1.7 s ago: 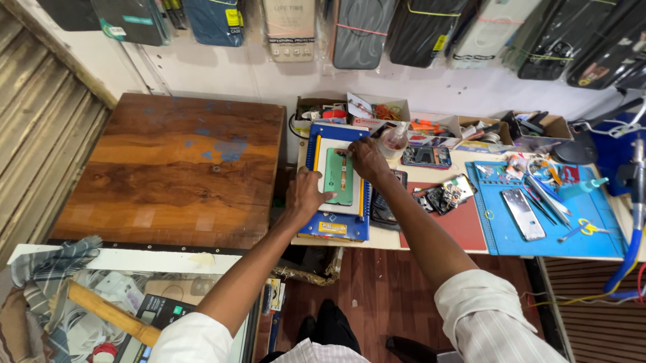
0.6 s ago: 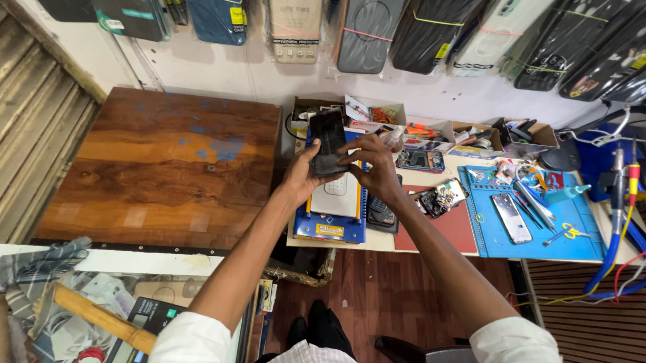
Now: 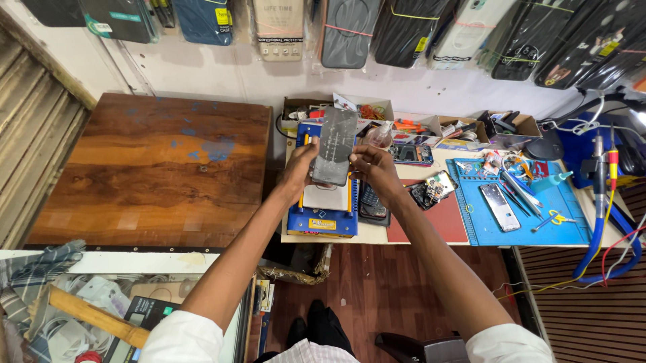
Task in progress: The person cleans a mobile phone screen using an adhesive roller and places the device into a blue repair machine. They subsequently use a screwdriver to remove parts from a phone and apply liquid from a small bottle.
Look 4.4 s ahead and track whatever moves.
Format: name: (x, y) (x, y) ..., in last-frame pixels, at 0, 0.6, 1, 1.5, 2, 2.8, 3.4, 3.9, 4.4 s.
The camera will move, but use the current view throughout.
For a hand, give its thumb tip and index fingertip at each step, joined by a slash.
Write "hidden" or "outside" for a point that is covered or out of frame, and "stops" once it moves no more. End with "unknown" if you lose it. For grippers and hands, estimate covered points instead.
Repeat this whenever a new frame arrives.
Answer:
phone screen with green back: (335, 146) (354, 155) (349, 153) (350, 150) (325, 162) (333, 180) (329, 178) stops
small round clear wire spool: hidden (307, 175) (305, 173) (308, 159) (300, 170) (290, 172) (283, 174) (283, 182) hidden
left hand: (315, 138)/(328, 147) (314, 156)/(312, 157) (317, 162)/(316, 161) (325, 161)/(320, 140) (318, 156)/(312, 160) (313, 183)/(310, 174) (301, 164)/(298, 161) (304, 174)/(302, 169) (315, 193)/(311, 181)
right hand: (352, 157)/(350, 153) (353, 172)/(354, 170) (354, 168)/(354, 166) (366, 161)/(362, 162) (350, 165)/(352, 169) (355, 175)/(360, 175) (325, 208)/(330, 182) (325, 202)/(329, 184) (339, 245)/(351, 215)

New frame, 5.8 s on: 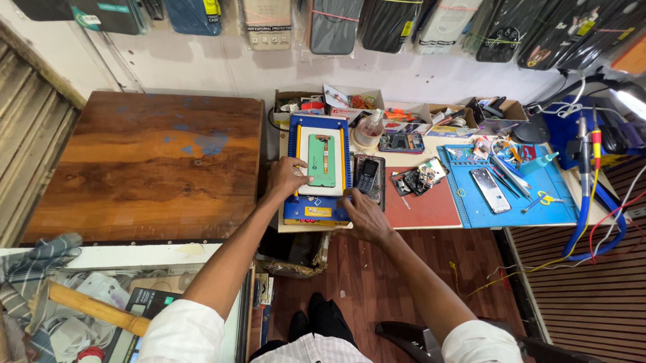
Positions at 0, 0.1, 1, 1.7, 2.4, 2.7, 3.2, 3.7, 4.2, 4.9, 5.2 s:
small round clear wire spool: hidden hidden (295, 175) (307, 173) (350, 184) (344, 169) (326, 163) (316, 158) (314, 150) (322, 156) (325, 161)
left hand: (312, 180)/(306, 167) (313, 181)/(307, 168) (311, 169)/(310, 159) (327, 164)/(328, 153) (366, 178)/(366, 177) (355, 156)/(360, 157) (318, 133)/(338, 143) (308, 131)/(331, 142) (312, 146)/(317, 130) (320, 151)/(332, 134) (327, 158)/(338, 140)
right hand: (333, 230)/(340, 200) (335, 227)/(340, 204) (364, 182)/(368, 171) (394, 181)/(393, 157) (401, 168)/(399, 150) (352, 198)/(349, 178) (339, 189)/(339, 169) (330, 190)/(323, 199) (366, 153)/(354, 154) (350, 153)/(345, 142) (352, 159)/(347, 160)

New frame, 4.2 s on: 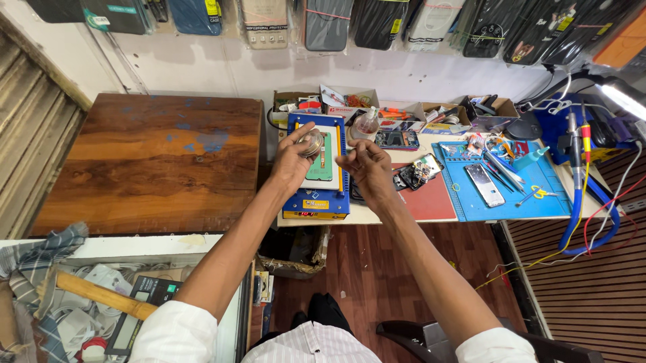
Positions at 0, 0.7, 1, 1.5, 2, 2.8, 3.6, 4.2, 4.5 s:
small round clear wire spool: (311, 143) (318, 147) (321, 151) (313, 143) (311, 139) (313, 139) (318, 146) (304, 158) (303, 162)
left hand: (309, 139)/(313, 123) (316, 142)/(327, 126) (323, 149)/(333, 132) (313, 141)/(314, 128) (304, 137)/(297, 129) (310, 136)/(301, 130) (313, 148)/(300, 133) (299, 163)/(294, 149) (311, 161)/(306, 150)
right hand: (361, 143)/(349, 145) (345, 144)/(340, 134) (347, 150)/(343, 152) (348, 154)/(347, 140) (314, 168)/(323, 153) (319, 164)/(322, 160) (328, 166)/(324, 168) (355, 161)/(356, 166) (360, 137)/(359, 139)

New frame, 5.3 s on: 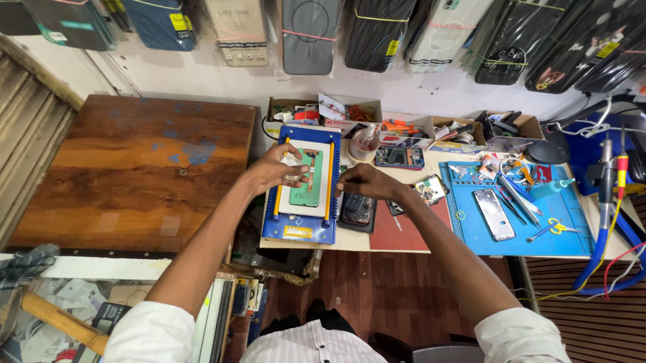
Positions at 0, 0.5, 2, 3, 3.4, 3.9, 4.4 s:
small round clear wire spool: (291, 164) (304, 158) (275, 143) stops
left hand: (308, 169)/(302, 159) (319, 159)/(319, 151) (289, 152)/(284, 143) stops
right hand: (340, 187)/(340, 194) (353, 119)/(345, 109) (334, 141)/(338, 147) (330, 140)/(337, 144) (331, 140)/(338, 144) (331, 141)/(338, 145) (333, 145)/(339, 147)

